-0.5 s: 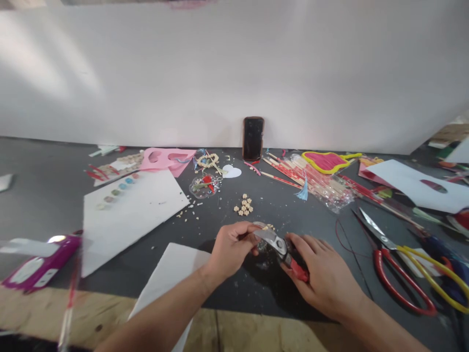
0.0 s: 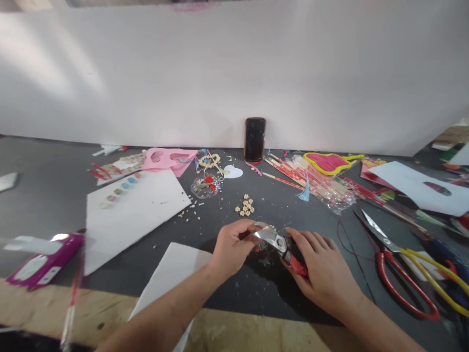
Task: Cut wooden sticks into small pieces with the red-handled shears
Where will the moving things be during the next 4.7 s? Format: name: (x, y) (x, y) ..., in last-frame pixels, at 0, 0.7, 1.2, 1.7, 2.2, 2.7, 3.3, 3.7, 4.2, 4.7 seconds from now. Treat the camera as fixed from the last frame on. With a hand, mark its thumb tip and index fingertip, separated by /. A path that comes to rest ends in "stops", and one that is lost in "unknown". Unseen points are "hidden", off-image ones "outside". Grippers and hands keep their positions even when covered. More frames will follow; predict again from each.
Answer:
right hand: (291, 259)/(285, 231) (288, 261)/(285, 234) (289, 259)/(286, 233) (289, 259)/(286, 229) (292, 265)/(288, 240) (288, 259)/(286, 231) (288, 264)/(284, 236) (289, 261)/(286, 236) (289, 261)/(285, 231) (292, 264)/(287, 241)

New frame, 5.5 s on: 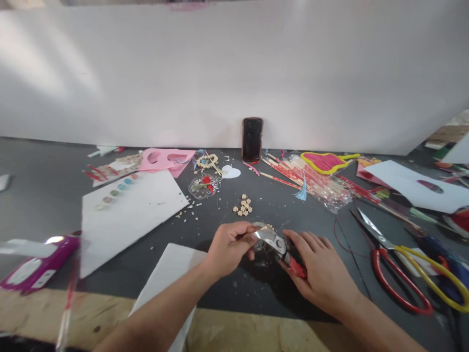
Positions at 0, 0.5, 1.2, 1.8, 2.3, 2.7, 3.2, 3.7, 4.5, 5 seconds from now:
left hand: (258, 236)/(263, 243) (258, 231)/(263, 234) (258, 232)/(260, 239) (261, 230)/(260, 241) (258, 232)/(262, 238) (261, 233)/(262, 232) (261, 232)/(259, 243) (262, 230)/(264, 244) (258, 233)/(262, 241) (259, 235)/(258, 247)

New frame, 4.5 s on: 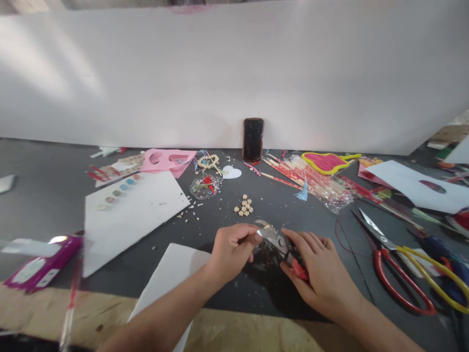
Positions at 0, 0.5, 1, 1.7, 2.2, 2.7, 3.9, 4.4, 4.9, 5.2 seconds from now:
red-handled pruning shears: (284, 248) (285, 251) (286, 251) (286, 252) (287, 250) (292, 254) (303, 227) (305, 221) (306, 224) (312, 226)
thin wooden stick: (256, 231) (257, 231) (258, 231) (258, 232) (261, 230) (264, 233) (246, 218) (258, 226) (256, 222) (241, 221)
left hand: (258, 233)/(262, 241) (259, 235)/(259, 247) (258, 234)/(262, 241) (259, 234)/(262, 249) (259, 236)/(269, 236) (258, 236)/(270, 239) (249, 220)/(253, 223) (253, 229)/(258, 227) (254, 225)/(258, 230) (264, 233)/(260, 231)
right hand: (286, 260)/(281, 234) (289, 264)/(283, 242) (286, 264)/(282, 245) (288, 266)/(284, 244) (288, 263)/(283, 242) (294, 268)/(283, 244) (303, 237)/(307, 219) (305, 230)/(312, 217) (313, 232)/(304, 222) (285, 245)/(277, 240)

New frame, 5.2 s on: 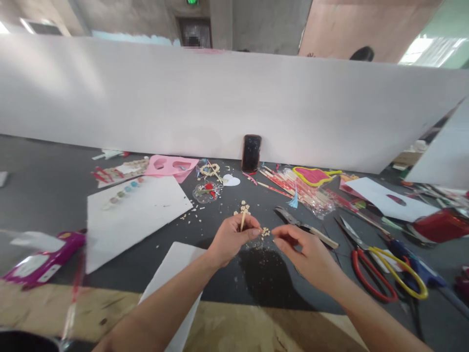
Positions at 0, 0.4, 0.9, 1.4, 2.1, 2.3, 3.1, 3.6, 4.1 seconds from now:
red-handled pruning shears: (300, 227) (300, 227) (300, 227) (300, 227) (300, 227) (300, 227) (300, 227) (301, 223) (327, 212)
thin wooden stick: (243, 220) (244, 224) (245, 227) (247, 229) (230, 214) (232, 211) (245, 215) (247, 214) (254, 220)
left hand: (261, 230)/(257, 229) (266, 238)/(260, 229) (266, 244)/(262, 230) (267, 248)/(264, 234) (241, 209)/(244, 206) (233, 206)/(243, 204) (247, 220)/(251, 215) (246, 218)/(253, 214) (253, 225)/(259, 221)
right hand: (278, 239)/(272, 236) (267, 240)/(263, 242) (267, 240)/(263, 246) (272, 239)/(273, 251) (276, 232)/(270, 233) (280, 232)/(271, 231) (332, 239)/(326, 234) (306, 230)/(308, 233) (326, 229)/(320, 226)

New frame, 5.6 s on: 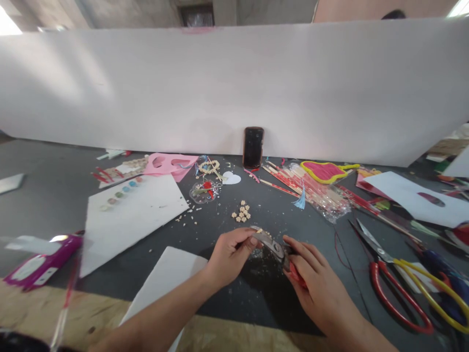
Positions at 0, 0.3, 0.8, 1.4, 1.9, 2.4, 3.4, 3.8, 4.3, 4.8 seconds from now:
red-handled pruning shears: (283, 256) (284, 261) (287, 266) (286, 257) (287, 261) (286, 257) stops
thin wooden stick: (257, 232) (261, 236) (263, 239) (260, 239) (260, 241) (258, 237) (259, 243) (257, 236) stops
left hand: (257, 237)/(262, 249) (258, 241)/(264, 253) (260, 247)/(265, 260) (258, 246)/(266, 255) (260, 247)/(266, 260) (262, 247)/(266, 248) (262, 248)/(269, 261) (262, 245)/(265, 246) (260, 244)/(271, 247) (260, 246)/(266, 254)
right hand: (292, 267)/(284, 264) (291, 270)/(284, 240) (292, 275)/(288, 260) (294, 266)/(287, 241) (294, 270)/(289, 252) (294, 265)/(288, 247) (300, 275)/(288, 251) (296, 267)/(288, 243) (295, 267)/(287, 239) (298, 271)/(288, 249)

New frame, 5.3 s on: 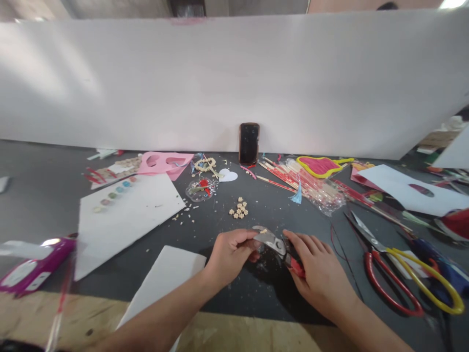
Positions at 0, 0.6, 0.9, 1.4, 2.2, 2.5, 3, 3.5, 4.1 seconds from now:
left hand: (259, 242)/(265, 246) (261, 245)/(266, 255) (258, 241)/(263, 241) (258, 240)/(267, 246) (260, 241)/(264, 246) (258, 243)/(266, 250) (261, 243)/(265, 250) (257, 243)/(265, 255) (261, 245)/(267, 257)
right hand: (294, 259)/(283, 233) (295, 266)/(285, 244) (292, 260)/(282, 235) (292, 261)/(282, 234) (293, 260)/(283, 234) (293, 260)/(283, 232) (295, 263)/(285, 243) (293, 261)/(282, 234) (293, 261)/(281, 233)

